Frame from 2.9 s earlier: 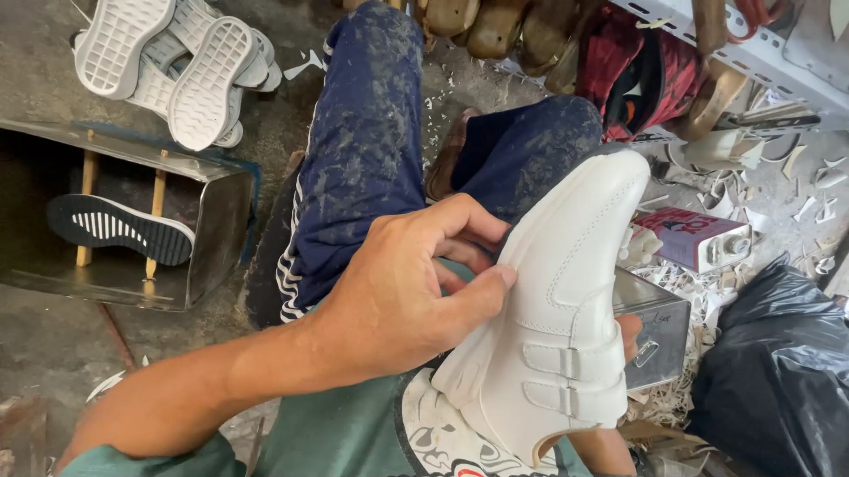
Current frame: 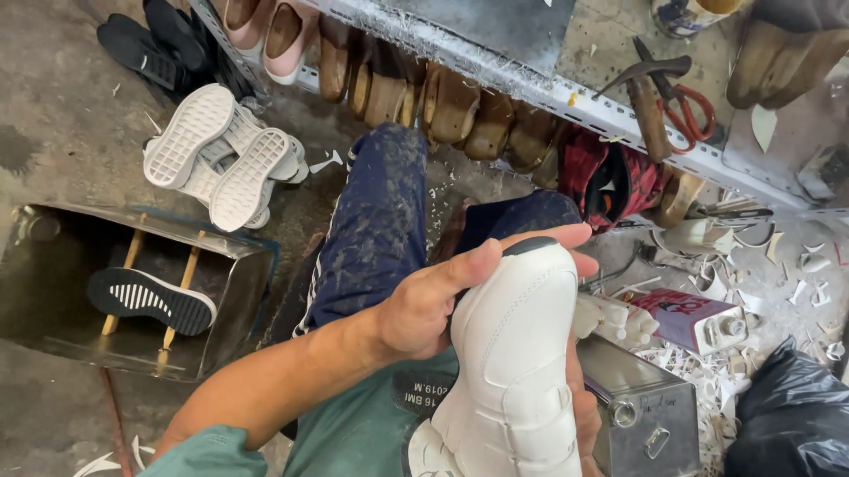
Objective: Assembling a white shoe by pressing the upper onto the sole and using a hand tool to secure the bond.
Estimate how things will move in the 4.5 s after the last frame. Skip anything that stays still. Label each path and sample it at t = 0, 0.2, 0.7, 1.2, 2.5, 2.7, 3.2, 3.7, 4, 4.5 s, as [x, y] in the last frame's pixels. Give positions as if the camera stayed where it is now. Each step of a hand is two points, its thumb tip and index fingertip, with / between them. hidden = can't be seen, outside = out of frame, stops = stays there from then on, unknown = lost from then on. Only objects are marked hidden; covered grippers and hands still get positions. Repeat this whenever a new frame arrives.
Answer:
white velcro shoe with sole: [515, 358] [502, 348] [560, 349] [565, 363] [522, 326] [527, 281] [499, 335] [488, 364] [480, 360] [502, 302]
left hand: [488, 237]/[579, 234] [465, 233]/[548, 211] [475, 294]/[534, 320] [462, 326]/[530, 333] [479, 251]/[530, 197] [457, 274]/[493, 153] [445, 263]/[545, 238] [455, 277]/[539, 269] [456, 286]/[523, 296] [414, 260]/[497, 201]

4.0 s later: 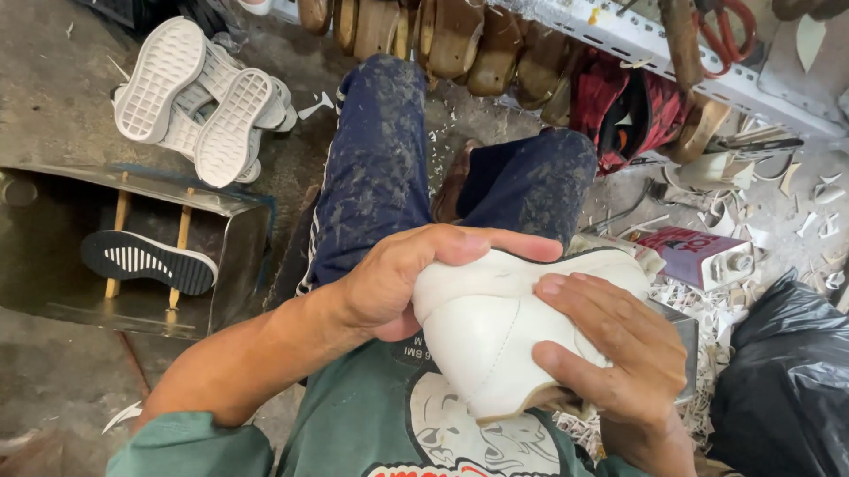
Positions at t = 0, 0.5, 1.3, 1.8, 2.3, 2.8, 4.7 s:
white velcro shoe with sole: [511, 325] [530, 260] [357, 149] [316, 135] [337, 152] [503, 241] hidden
left hand: [483, 247]/[554, 252] [438, 222]/[523, 146] [303, 119]/[360, 91] [256, 121]/[302, 89] [276, 120]/[312, 96] [456, 298]/[515, 274] [175, 246]/[121, 291]
right hand: [555, 356]/[543, 346] [559, 310]/[591, 234] [554, 234]/[548, 193] [510, 238]/[500, 211] [496, 242]/[481, 216] [542, 273]/[502, 239] [515, 34]/outside

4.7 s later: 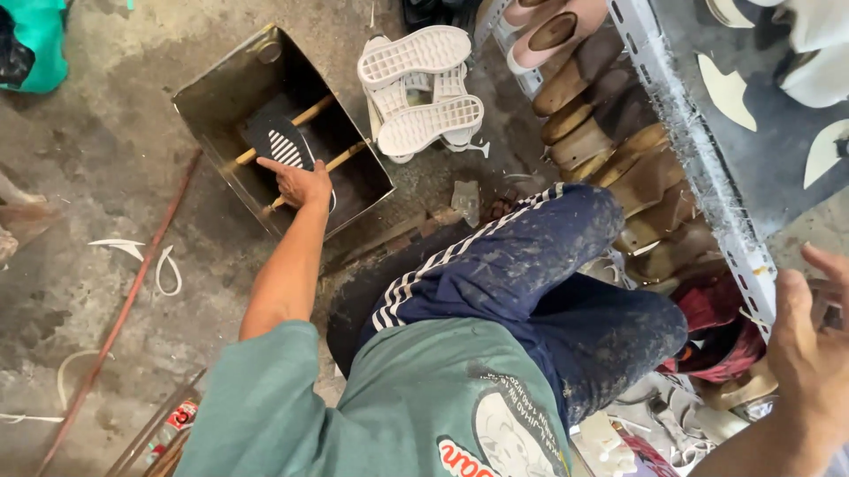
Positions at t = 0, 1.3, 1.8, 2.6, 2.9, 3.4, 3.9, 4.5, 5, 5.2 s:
black and white sole: [288, 156] [653, 240] [531, 248] [581, 243] [682, 253] [739, 250] [662, 281] [733, 256] [730, 228] [715, 224]
white shoe upper on last: hidden hidden hidden [756, 368] [757, 425] [671, 364] [708, 408] [693, 391] [679, 294] [669, 295]
left hand: [317, 162]/[254, 162] [569, 147]/[632, 122] [489, 167]/[530, 164] [547, 149]/[589, 156] [650, 154]/[686, 168] [690, 213]/[711, 172] [658, 235]/[654, 224] [699, 213]/[690, 186] [710, 295]/[722, 201] [712, 294]/[723, 204]
right hand: [788, 270]/[808, 251] [623, 337]/[687, 269] unknown

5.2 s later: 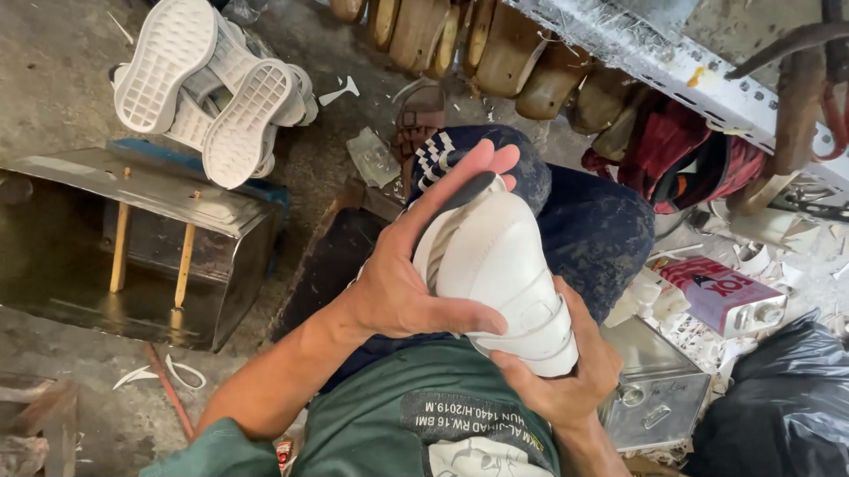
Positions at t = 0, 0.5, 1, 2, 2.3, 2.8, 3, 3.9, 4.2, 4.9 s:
black and white sole: [444, 232] [439, 228] [433, 214] [422, 211] [421, 214] [494, 333] [547, 385] [549, 415] [546, 419] [551, 433]
white shoe upper on last: [504, 281] [501, 280] [507, 280] [489, 271] [488, 270] [551, 311] [573, 315] [586, 342] [584, 343] [580, 353]
left hand: [496, 326]/[483, 150] [489, 317]/[483, 152] [487, 307]/[468, 137] [472, 293]/[465, 140] [472, 292]/[461, 146] outside/[445, 300] [555, 403]/[527, 309] [551, 394]/[577, 357] [550, 390]/[571, 352] [548, 476]/[577, 342]
right hand: [498, 348]/[564, 290] [496, 351]/[558, 289] [498, 352]/[565, 292] [494, 347]/[550, 284] [492, 336]/[547, 279] [638, 218]/[558, 250] [583, 205]/[550, 243] [543, 434]/[610, 419] [554, 431]/[598, 432] [531, 430]/[618, 381]

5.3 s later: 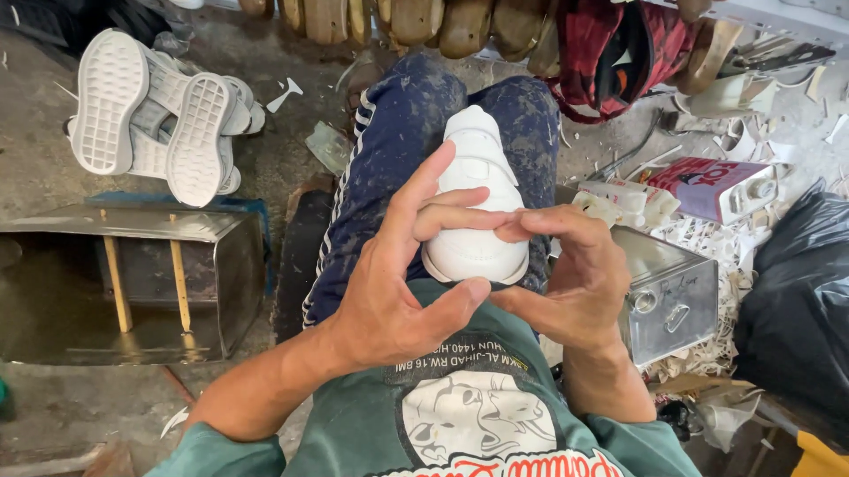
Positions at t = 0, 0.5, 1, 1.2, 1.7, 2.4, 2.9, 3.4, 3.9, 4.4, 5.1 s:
black and white sole: [474, 276] [512, 226] [502, 279] [511, 229] [496, 204] [481, 201] [483, 176] [474, 194] [477, 180] [476, 148] [482, 141]
white shoe upper on last: [474, 199] [492, 169] [477, 173] [478, 173] [477, 153] [469, 154] [476, 130] [477, 144] [474, 131] [472, 103] [478, 107]
left hand: [484, 283]/[446, 154] [425, 271]/[393, 211] [448, 260]/[427, 198] [445, 264]/[430, 203] [451, 256]/[432, 204] [451, 261]/[422, 209] [486, 198]/[474, 154] [477, 210]/[461, 169] [485, 190]/[468, 153] [490, 163]/[463, 134] [479, 155]/[470, 93]
right hand: [488, 294]/[537, 222] [697, 177]/[603, 109] [513, 300]/[536, 246] [515, 252]/[570, 156] [491, 225]/[527, 143] [479, 215]/[509, 107] [477, 209]/[493, 126] [494, 219]/[518, 169] [493, 211]/[509, 161] [483, 168]/[505, 127] [486, 173]/[473, 93]

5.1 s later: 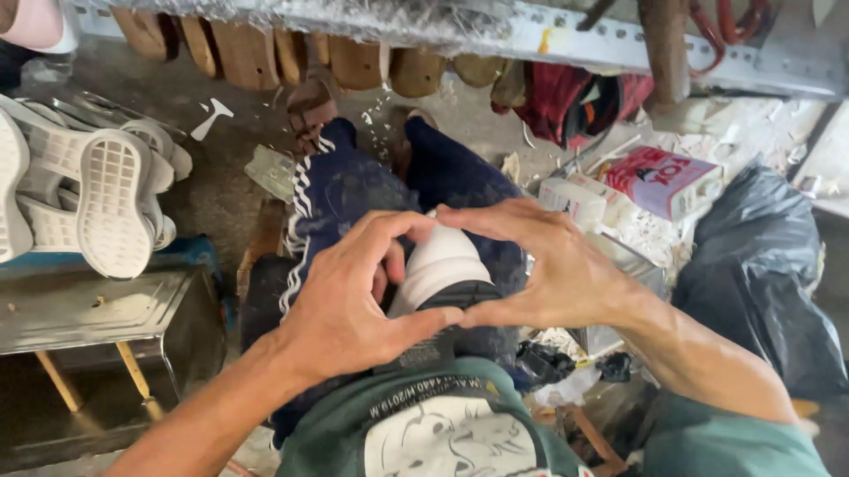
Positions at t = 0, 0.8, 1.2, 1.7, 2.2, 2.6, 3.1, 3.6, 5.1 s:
black and white sole: [448, 289] [516, 373] [510, 384] [391, 412] [385, 363] [377, 372] [373, 371] [401, 342] [390, 338]
white shoe upper on last: [442, 245] [451, 368] [448, 372] [364, 372] [360, 323] [359, 322] [345, 332] [389, 293] [371, 301]
left hand: [447, 317]/[431, 225] [477, 412]/[462, 337] [471, 393]/[464, 342] [383, 438]/[327, 334] [350, 392]/[316, 337] [349, 392]/[318, 333] [364, 397]/[310, 335] [372, 364]/[339, 308] [393, 330]/[334, 311]
right hand: [455, 322]/[433, 223] [604, 331]/[521, 219] [596, 358]/[497, 248] [468, 456]/[467, 378] [391, 378]/[387, 325] [370, 402]/[378, 348] [385, 369]/[370, 302] [433, 326]/[459, 297] [394, 331]/[412, 265]

